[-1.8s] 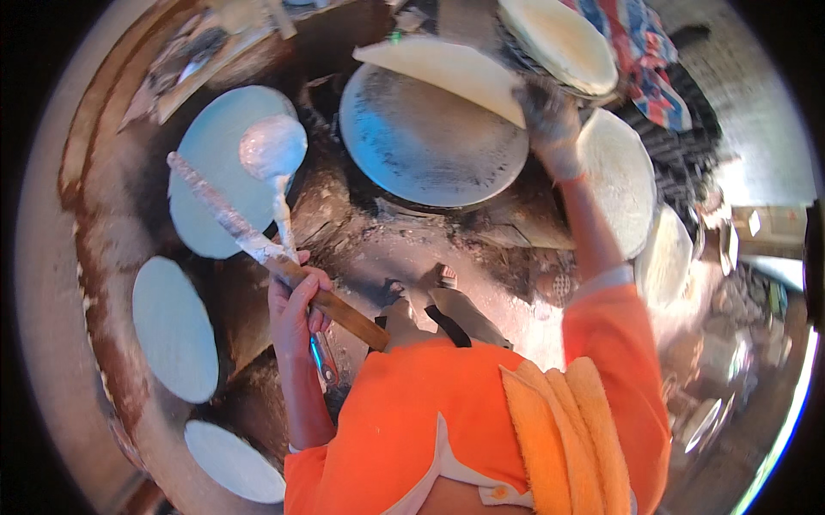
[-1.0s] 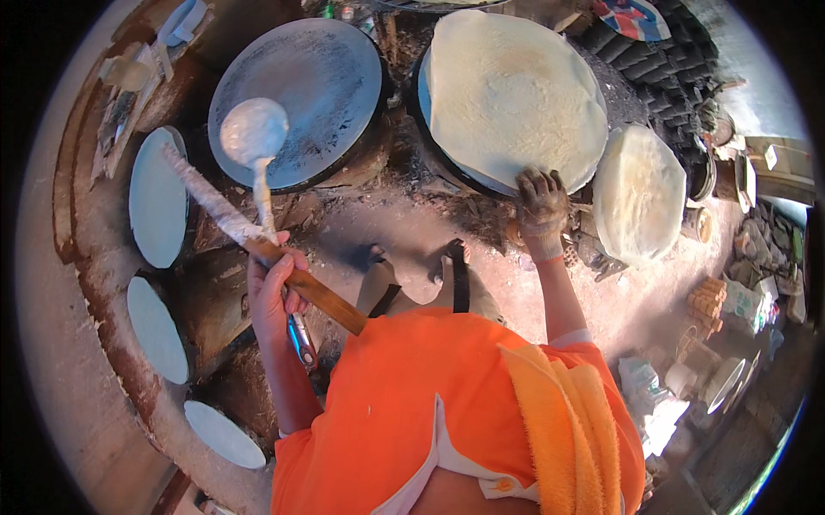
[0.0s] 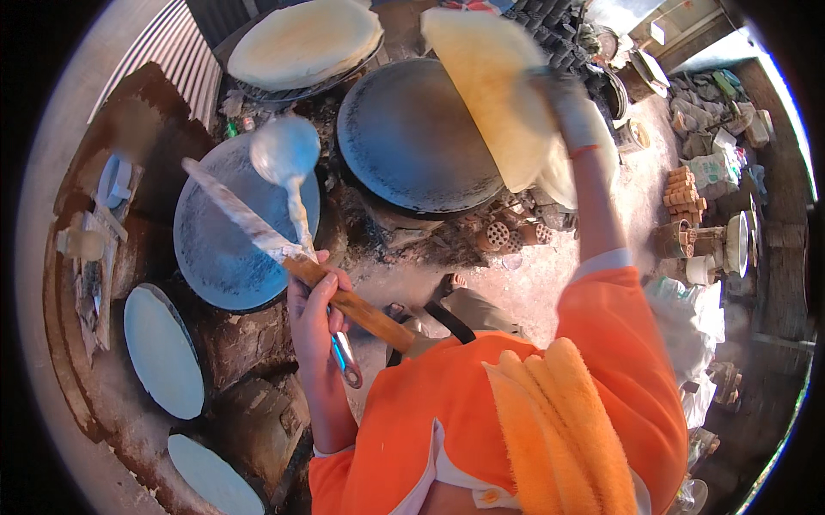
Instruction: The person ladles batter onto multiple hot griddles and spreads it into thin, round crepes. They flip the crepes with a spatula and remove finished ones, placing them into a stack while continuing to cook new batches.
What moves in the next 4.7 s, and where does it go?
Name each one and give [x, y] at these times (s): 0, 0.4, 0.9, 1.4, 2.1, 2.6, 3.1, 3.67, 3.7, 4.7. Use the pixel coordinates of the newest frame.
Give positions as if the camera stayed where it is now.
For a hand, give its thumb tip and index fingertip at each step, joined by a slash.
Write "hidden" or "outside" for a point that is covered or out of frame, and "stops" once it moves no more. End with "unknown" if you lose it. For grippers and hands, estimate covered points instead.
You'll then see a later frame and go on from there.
metal ladle: [297, 209] [355, 206] [334, 214] [314, 424] outside [551, 503] [534, 494] outside outside outside
long wooden spatula: [294, 259] [354, 260] [334, 280] [325, 435] outside [524, 505] [522, 509] outside outside outside
thin round crepe: [496, 90] [561, 147] stops
left hand: [326, 283]/[318, 258] [385, 278]/[374, 256] [360, 305]/[362, 282] [362, 430]/[348, 419] outside [548, 499]/[548, 496] [532, 489]/[532, 487] outside outside [575, 514]/[570, 514]
right hand: [531, 79]/[530, 79] [622, 170]/[614, 171] [523, 150]/[518, 142] [396, 229]/[389, 239] outside [518, 500]/[516, 499] [507, 506]/[513, 510] outside outside outside

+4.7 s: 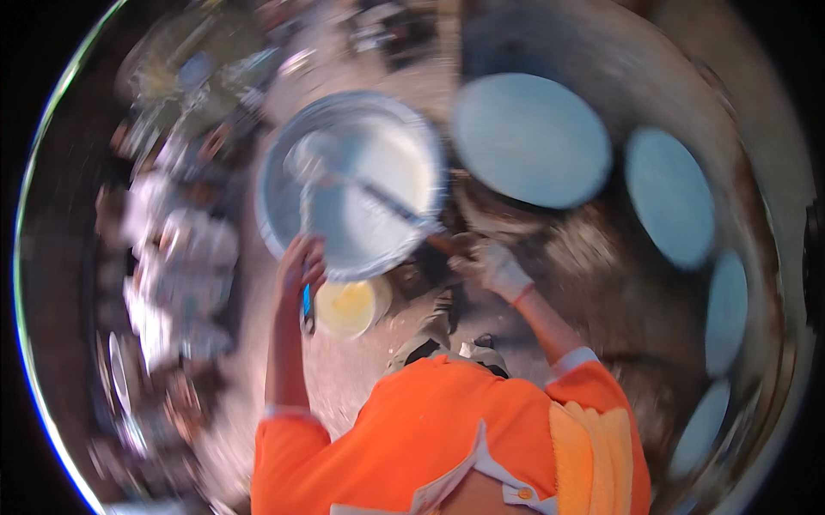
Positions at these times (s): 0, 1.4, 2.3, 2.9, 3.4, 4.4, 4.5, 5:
metal ladle: [307, 206] outside [646, 509] [634, 512] [665, 494] [661, 470] [656, 461] [700, 495]
long wooden spatula: [410, 216] outside outside outside [625, 506] [634, 500] [634, 495] [646, 469]
left hand: [306, 241]/[316, 241] [626, 500]/[625, 509] [651, 491]/[650, 500] [635, 497]/[637, 501] [659, 487]/[659, 486] [654, 453]/[662, 459] [648, 445]/[656, 450] [689, 484]/[688, 486]
right hand: [453, 263]/[460, 253] [594, 508]/[588, 512] [589, 507]/[580, 514] outside [609, 501]/[610, 507] [609, 498]/[614, 500] [609, 496]/[611, 495] [627, 468]/[622, 460]

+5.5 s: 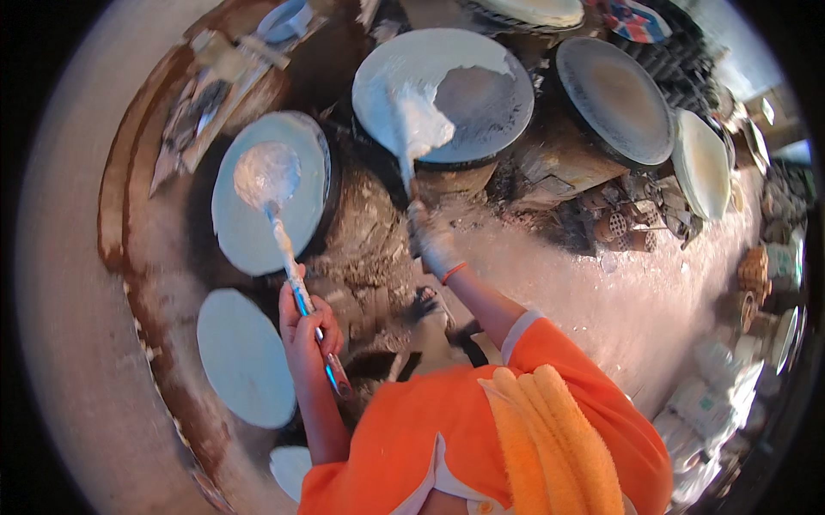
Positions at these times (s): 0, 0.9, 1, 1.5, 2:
metal ladle: [280, 232] [343, 213] [359, 205] [425, 171] [450, 133]
long wooden spatula: [407, 167] [488, 136] [454, 178] [485, 169] [511, 97]
left hand: [320, 313]/[301, 268] [377, 273]/[364, 238] [381, 268]/[371, 234] [447, 222]/[433, 190] [465, 182]/[456, 157]
right hand: [411, 206]/[412, 226] [507, 192]/[506, 211] [489, 209]/[494, 225] [534, 195]/[535, 208] [545, 139]/[543, 131]

